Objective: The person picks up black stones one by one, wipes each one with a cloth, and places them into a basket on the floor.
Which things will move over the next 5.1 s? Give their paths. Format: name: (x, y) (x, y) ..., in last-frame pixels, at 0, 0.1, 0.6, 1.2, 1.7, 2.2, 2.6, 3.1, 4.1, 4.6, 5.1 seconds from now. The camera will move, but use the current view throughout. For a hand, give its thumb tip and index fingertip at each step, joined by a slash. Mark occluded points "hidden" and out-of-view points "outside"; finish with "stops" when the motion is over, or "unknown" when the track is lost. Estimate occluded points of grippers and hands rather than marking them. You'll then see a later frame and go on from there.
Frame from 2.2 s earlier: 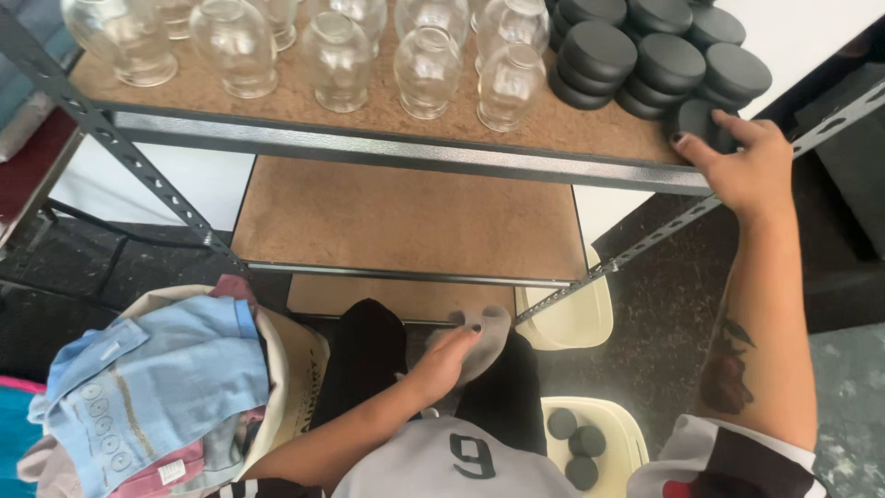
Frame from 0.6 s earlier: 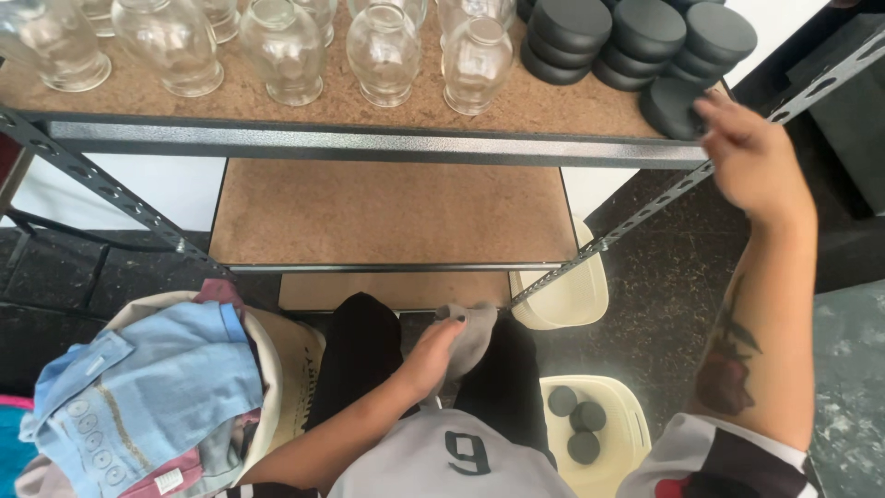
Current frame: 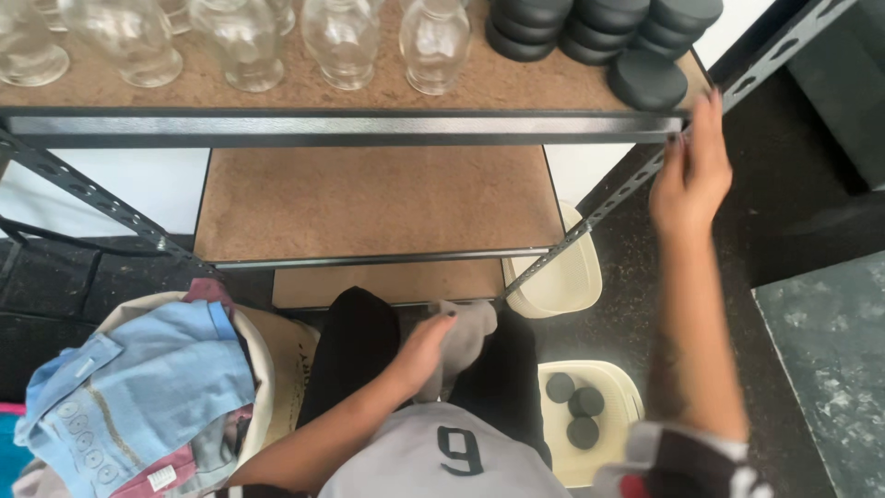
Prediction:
grey cloth: (463, 336) (450, 337) (428, 331) (428, 330) (439, 332) (454, 322) (447, 307) (424, 298) (455, 279) (433, 280) (449, 286)
round black stone: (586, 401) (586, 401) (586, 401) (586, 401) (597, 410) (586, 403) (589, 361) (440, 348) (444, 339) (436, 332) (444, 336)
left hand: (437, 338)/(456, 318) (432, 312)/(438, 313) (412, 302)/(422, 311) (420, 314)/(417, 330) (433, 308)/(425, 323) (436, 306)/(439, 308) (412, 287)/(434, 289) (442, 343)/(472, 319) (444, 306)/(488, 299) (435, 300)/(486, 293) (435, 301)/(484, 277)
right hand: (682, 134)/(702, 97) (664, 204)/(669, 182) (517, 472)/(515, 467) (538, 444)/(558, 460) (568, 413)/(590, 444) (553, 408)/(563, 416) (550, 377)/(572, 356) (450, 397)/(504, 286) (444, 378)/(491, 291) (435, 371)/(493, 294) (439, 372)/(496, 298)

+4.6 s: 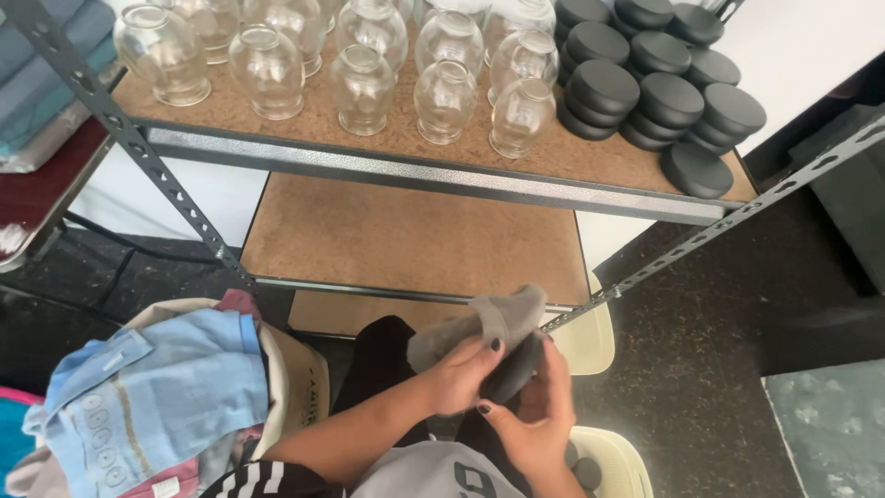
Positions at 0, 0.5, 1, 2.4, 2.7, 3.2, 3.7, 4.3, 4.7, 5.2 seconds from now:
grey cloth: (495, 324) (513, 330) (499, 338) (501, 340) (500, 342) (496, 347) (486, 352) (490, 343) (488, 324) (490, 334)
round black stone: (513, 369) (516, 374) (516, 361) (500, 369) (526, 349) (536, 343) (516, 348) (513, 352) (540, 333) (539, 340)
left hand: (499, 342)/(538, 342) (504, 342)/(541, 328) (490, 363)/(505, 342) (492, 336)/(531, 336) (494, 349)/(527, 363) (488, 340)/(525, 354) (468, 311)/(515, 311) (474, 319)/(528, 322) (494, 378)/(519, 363) (497, 360)/(534, 350)
right hand: (487, 408)/(545, 344) (488, 410)/(547, 348) (484, 395)/(552, 338) (481, 406)/(528, 346) (508, 384)/(557, 328) (517, 371)/(568, 314) (494, 378)/(548, 339) (495, 384)/(547, 322) (512, 365)/(561, 310) (515, 374)/(561, 312)

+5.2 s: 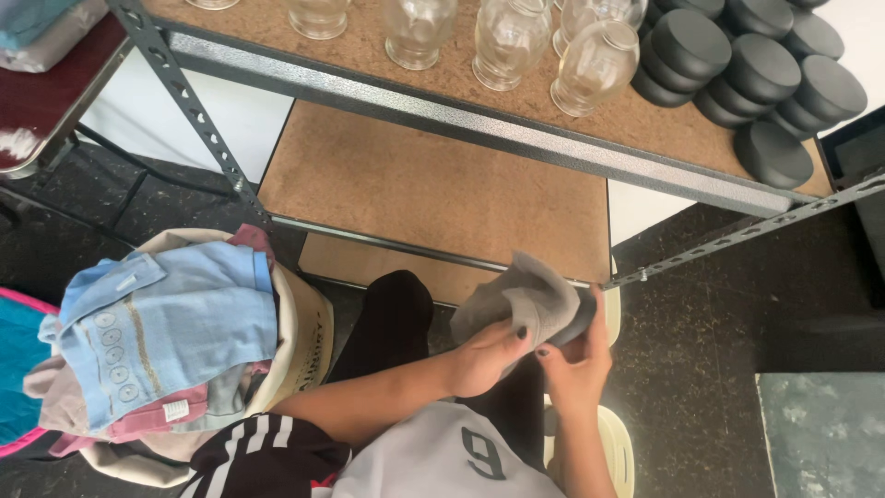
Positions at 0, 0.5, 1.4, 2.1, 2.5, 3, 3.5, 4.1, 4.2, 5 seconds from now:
grey cloth: (520, 304) (516, 299) (523, 305) (523, 302) (526, 310) (528, 308) (557, 275) (603, 209) stops
round black stone: (574, 317) (566, 318) (590, 317) (557, 330) (577, 325) (573, 320) (684, 227) (714, 109) (703, 117) (703, 109)
left hand: (526, 332)/(563, 325) (527, 331)/(554, 358) (533, 348)/(568, 341) (526, 331)/(558, 330) (529, 351)/(520, 368) (535, 343)/(566, 348) (584, 296)/(554, 302) (638, 161)/(648, 159) stops
right hand: (541, 347)/(594, 289) (532, 344)/(587, 289) (555, 348)/(614, 289) (522, 356)/(576, 294) (546, 344)/(596, 291) (541, 347)/(592, 292) (632, 242)/(744, 200) (670, 137)/(746, 91) (665, 141)/(725, 102) (673, 125)/(697, 92)

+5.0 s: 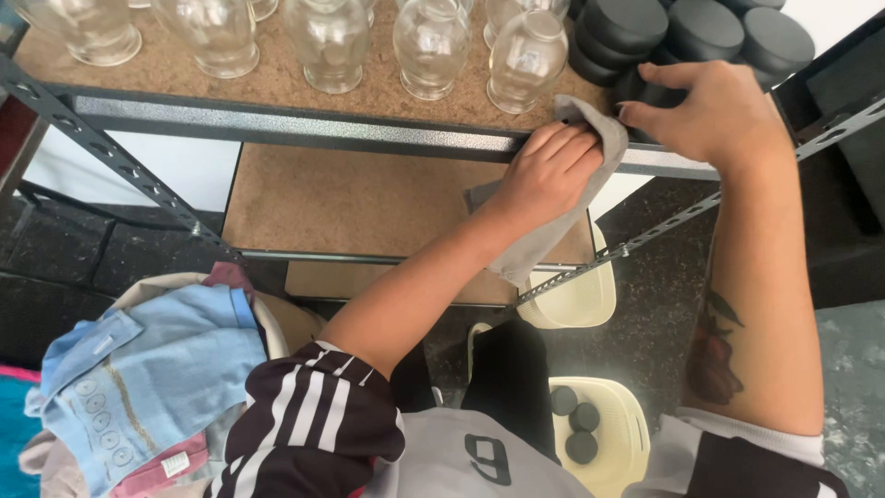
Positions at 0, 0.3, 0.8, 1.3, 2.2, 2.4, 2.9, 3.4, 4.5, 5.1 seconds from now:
grey cloth: (560, 208) (564, 208) (569, 209) (571, 213) (528, 322) (492, 331) (546, 336) (544, 339) (488, 339) (448, 341)
round black stone: (647, 94) (645, 101) (651, 108) (662, 124) stops
round black stone: (563, 400) (563, 400) (563, 400) (563, 400) (563, 400) (563, 400) (563, 400) (573, 423) (621, 417) (483, 368)
left hand: (592, 152)/(602, 150) (594, 150)/(605, 150) (595, 151)/(607, 147) (589, 152)/(607, 145) (520, 305)/(523, 297) (482, 324)/(475, 321) (538, 350)/(528, 353) (533, 342)/(525, 349) (487, 325)/(490, 331) (459, 346)/(494, 341)
right hand: (622, 110)/(644, 70) (630, 116)/(643, 81) (673, 105)/(664, 86) (723, 144)/(712, 127) (494, 492)/(487, 490) (482, 489)/(486, 473) (539, 461)/(551, 461) (550, 412)/(565, 423) (603, 423)/(616, 414) (457, 393)/(500, 322)

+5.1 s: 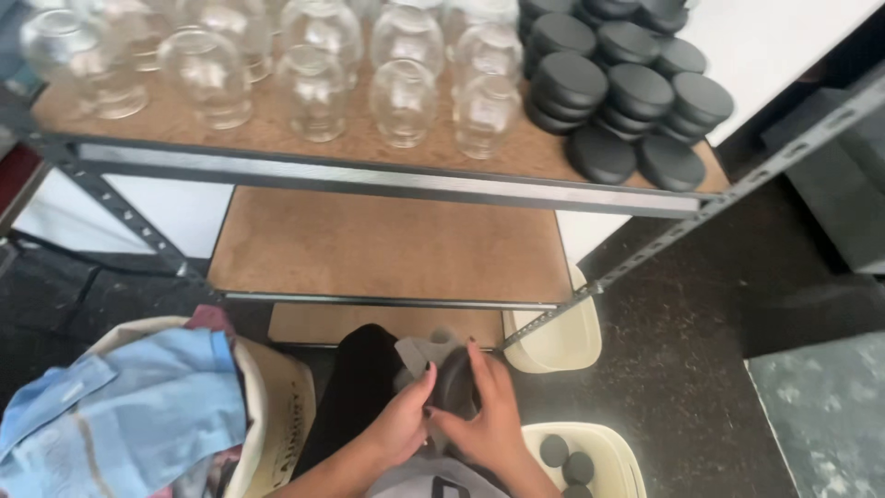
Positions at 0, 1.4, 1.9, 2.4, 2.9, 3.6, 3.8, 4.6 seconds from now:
grey cloth: (423, 362) (444, 337) (461, 353) (449, 356) (453, 351) (449, 359) (446, 342) (467, 355)
round black stone: (455, 385) (467, 388) (475, 389) (467, 396) (471, 401) (495, 363) (467, 386) (521, 351)
left hand: (433, 366)/(468, 362) (466, 354)/(492, 358) (463, 393)/(476, 371) (453, 369)/(478, 401) (467, 372)/(487, 390) (467, 370)/(494, 381) (458, 353)/(491, 362) (478, 375)/(491, 390)
right hand: (431, 414)/(472, 342) (457, 420)/(484, 352) (464, 424)/(495, 355) (448, 440)/(495, 361) (454, 448)/(494, 372) (478, 398)/(514, 339) (453, 425)/(489, 353) (509, 380)/(546, 326)

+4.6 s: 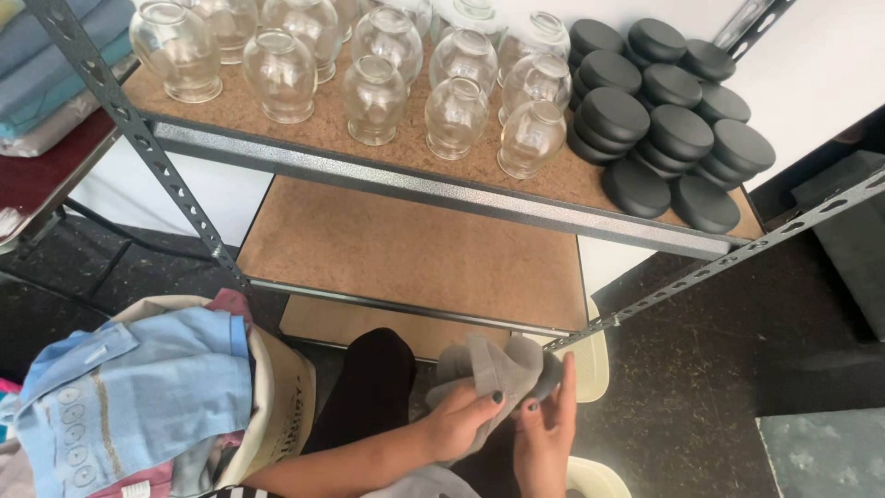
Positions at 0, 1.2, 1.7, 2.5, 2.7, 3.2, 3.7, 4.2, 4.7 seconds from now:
grey cloth: (491, 373) (476, 363) (470, 359) (473, 361) (479, 364) (489, 367) stops
round black stone: (545, 376) (494, 386) (507, 370) (520, 372) (520, 371) (520, 380) (519, 392) (520, 396) (516, 400)
left hand: (501, 395)/(512, 412) (473, 351)/(509, 357) (479, 363)/(518, 373) (491, 381)/(515, 372) (499, 392)/(523, 364) (504, 392)/(527, 386) (508, 401)/(518, 411) (509, 397)/(531, 398) (507, 400)/(522, 403)
right hand: (530, 405)/(570, 355) (474, 414)/(514, 362) (479, 403)/(519, 345) (512, 404)/(543, 345) (506, 400)/(528, 345) (507, 409)/(528, 351) (507, 419)/(523, 359) (510, 430)/(522, 358) (505, 433)/(515, 366)

